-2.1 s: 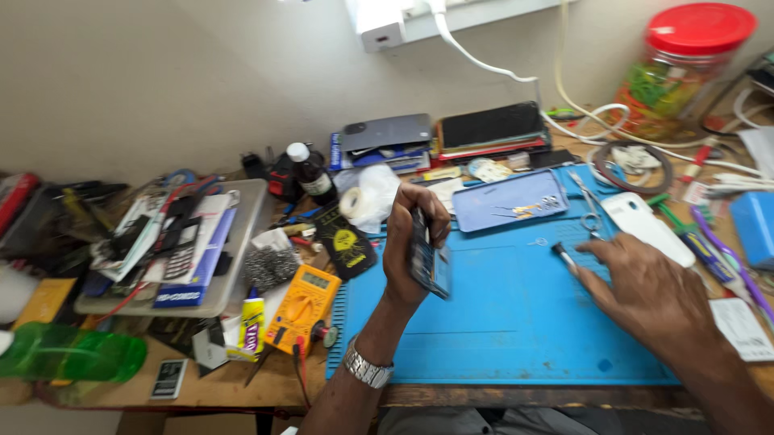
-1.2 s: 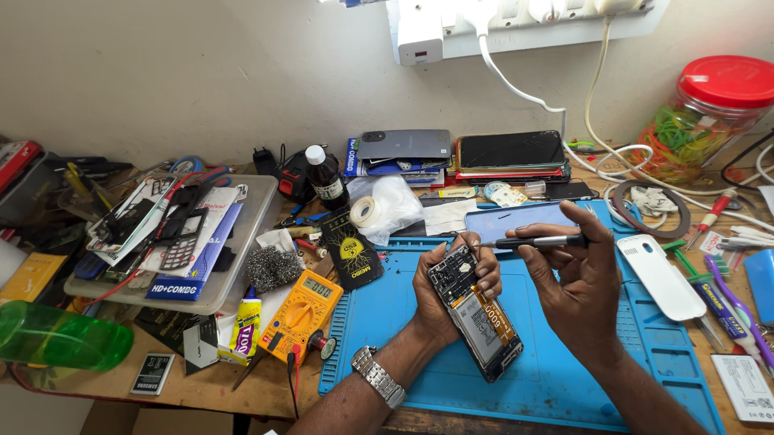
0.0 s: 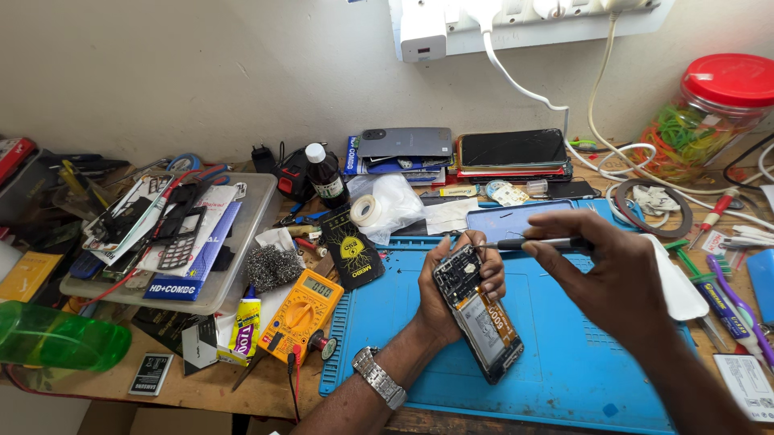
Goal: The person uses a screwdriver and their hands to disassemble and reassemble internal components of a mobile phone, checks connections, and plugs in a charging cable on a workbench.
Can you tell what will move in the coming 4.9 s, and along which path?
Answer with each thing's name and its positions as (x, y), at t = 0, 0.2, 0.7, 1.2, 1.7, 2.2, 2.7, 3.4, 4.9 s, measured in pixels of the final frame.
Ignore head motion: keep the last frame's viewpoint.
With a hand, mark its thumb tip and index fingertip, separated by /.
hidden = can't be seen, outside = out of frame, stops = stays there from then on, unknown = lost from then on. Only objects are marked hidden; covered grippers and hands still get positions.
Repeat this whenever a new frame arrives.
opened smartphone with exposed battery: (476, 313) (469, 308) (460, 306) stops
black and silver precision screwdriver: (535, 244) (534, 235) (528, 236) (539, 234) (551, 289) (525, 326) stops
black motherboard cover plate: (458, 273) (458, 263) (452, 261) (453, 259) (452, 257) (456, 261) (459, 262) (457, 261) (451, 263)
left hand: (444, 235)/(477, 253) (437, 221)/(477, 244) (429, 215)/(473, 244) (428, 216)/(472, 244) (429, 216)/(473, 238) (432, 221)/(474, 239) (434, 220)/(478, 244) (432, 220)/(477, 244) (431, 222)/(489, 232)
right hand: (533, 250)/(540, 223) (530, 234)/(531, 215) (523, 234)/(522, 208) (538, 242)/(537, 208) (555, 298)/(548, 276) (479, 243)/(472, 222) (477, 246)/(467, 218) (516, 232)/(510, 203) (450, 254)/(440, 202)

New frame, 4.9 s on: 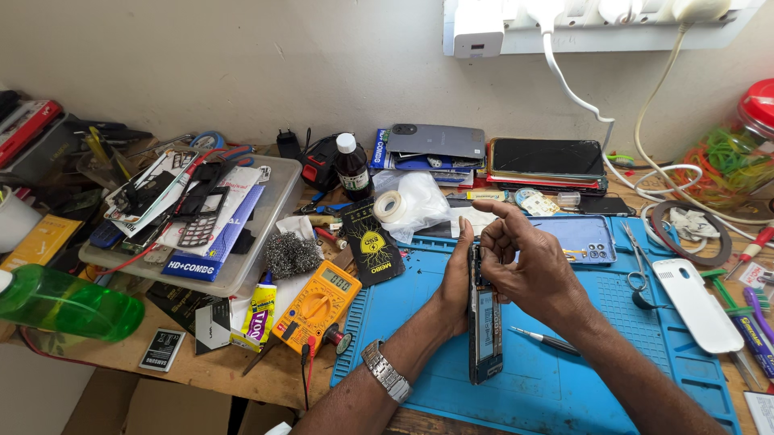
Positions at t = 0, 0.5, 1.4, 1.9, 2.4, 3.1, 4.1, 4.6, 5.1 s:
left hand: (462, 222)/(520, 238) (463, 220)/(512, 252) (469, 228)/(516, 259) (453, 224)/(506, 255) (462, 217)/(514, 244) (447, 219)/(506, 275) (450, 222)/(496, 250) (452, 221)/(493, 251) (464, 221)/(515, 241)
right hand: (480, 257)/(477, 203) (484, 251)/(474, 207) (486, 259)/(467, 208) (537, 243)/(526, 195) (508, 281)/(494, 242) (475, 287)/(468, 238) (474, 285)/(475, 227) (477, 286)/(470, 227) (543, 248)/(535, 215)

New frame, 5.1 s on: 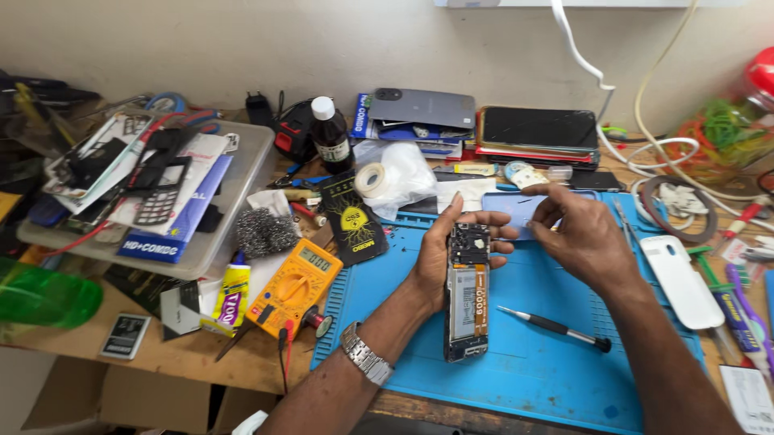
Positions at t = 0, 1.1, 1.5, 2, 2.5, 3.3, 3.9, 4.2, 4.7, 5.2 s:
opened smartphone with exposed battery: (467, 292) (468, 293) (467, 292) (473, 295) (474, 294) (482, 289) (489, 299) stops
black and silver precision screwdriver: (554, 326) (554, 326) (554, 326) (554, 326) (554, 326) (574, 292) hidden hidden hidden hidden
right hand: (533, 226)/(526, 192) (474, 269)/(462, 238) (500, 247)/(497, 202) (539, 228)/(532, 200) (537, 218)/(532, 196) (562, 278)/(564, 261) (507, 261)/(494, 246) (509, 260)/(498, 250) (503, 259)/(496, 248) (490, 254)/(493, 247)

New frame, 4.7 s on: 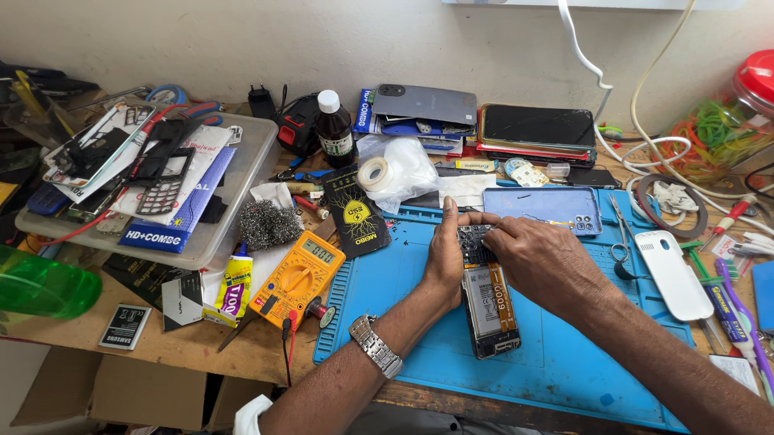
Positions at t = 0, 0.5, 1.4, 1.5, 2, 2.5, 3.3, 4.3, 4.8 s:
opened smartphone with exposed battery: (489, 292) (488, 293) (481, 287) (482, 288) (491, 293) (493, 297) (496, 287) (485, 269) (497, 276)
black motherboard cover plate: (474, 245) (473, 245) (478, 240) (479, 240) (491, 248) (494, 252) (488, 241) hidden hidden
left hand: (445, 201)/(497, 224) (443, 199)/(496, 224) (448, 198)/(500, 216) (449, 197)/(501, 216) (464, 201)/(518, 221) (464, 204)/(520, 225) (440, 197)/(516, 227) (460, 219)/(488, 235) (472, 230)/(491, 235)
right hand: (503, 253)/(496, 243) (490, 248)/(493, 242) (604, 248)/(610, 238) (603, 252)/(610, 242) (600, 281)/(582, 258) (536, 299)/(535, 278) (525, 308)/(513, 288) (499, 308)/(497, 276) (508, 313)/(519, 269)

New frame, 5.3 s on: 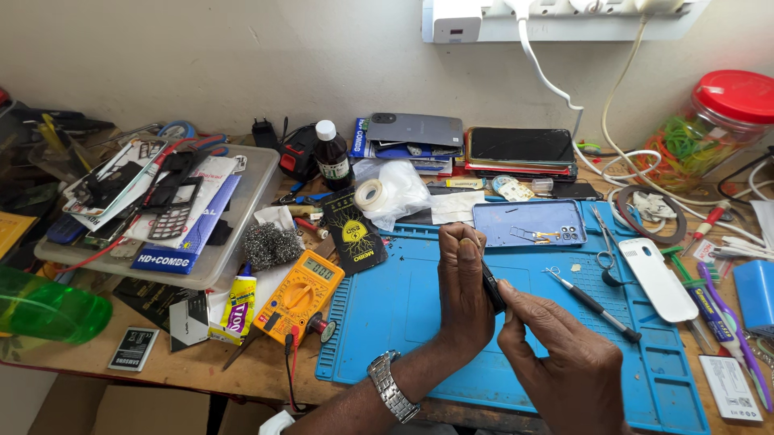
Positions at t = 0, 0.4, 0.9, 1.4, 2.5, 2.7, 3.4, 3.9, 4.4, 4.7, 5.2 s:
opened smartphone with exposed battery: (491, 286) (477, 282) (456, 272) (455, 273) (482, 284) (480, 286) (485, 283) (496, 272) (482, 313) stops
black motherboard cover plate: hidden (479, 272) (479, 241) (523, 227) (530, 228) stops
left hand: (462, 241)/(477, 252) (461, 234)/(478, 244) (433, 209)/(452, 214) (419, 210)/(432, 225) (421, 221)/(485, 213) (423, 222)/(490, 218) (425, 219)/(492, 215) (439, 212)/(475, 199) (455, 345)/(449, 278) (455, 346)/(445, 274) (453, 351)/(444, 288)
right hand: (509, 316)/(508, 283) (490, 303)/(491, 268) (508, 265)/(503, 240) (558, 225)/(542, 215) (493, 275)/(480, 249) (476, 270)/(462, 247) (527, 249)/(527, 214) (552, 308)/(539, 289) (542, 312)/(540, 294) (573, 330)/(569, 295) (603, 333)/(608, 299)

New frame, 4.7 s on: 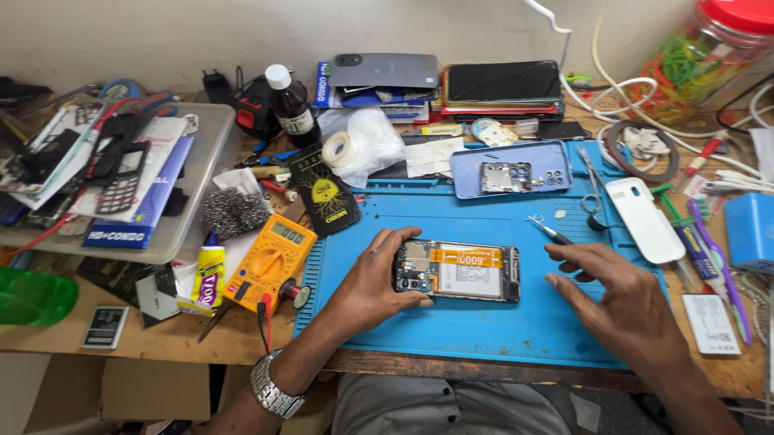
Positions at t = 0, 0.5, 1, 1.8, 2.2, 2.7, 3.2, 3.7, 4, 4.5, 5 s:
opened smartphone with exposed battery: (456, 271) (459, 275) (466, 261) (473, 225) (469, 225) (474, 237) (476, 232) (482, 233) (491, 236) stops
left hand: (430, 306)/(416, 232) (427, 311)/(416, 247) (433, 290)/(430, 203) (413, 176)/(468, 141) (420, 177)/(473, 149) (434, 179)/(488, 154) (426, 179)/(488, 166) (495, 218)/(490, 190) (498, 227)/(496, 191) (501, 224)/(494, 196) (501, 229)/(494, 197)
right hand: (552, 280)/(548, 245) (583, 281)/(589, 245) (504, 311)/(512, 223) (503, 211)/(500, 168) (493, 200)/(481, 161) (491, 213)/(480, 166) (533, 204)/(545, 163) (502, 217)/(518, 169) (511, 220)/(522, 180) (513, 217)/(516, 194) (510, 217)/(510, 201)

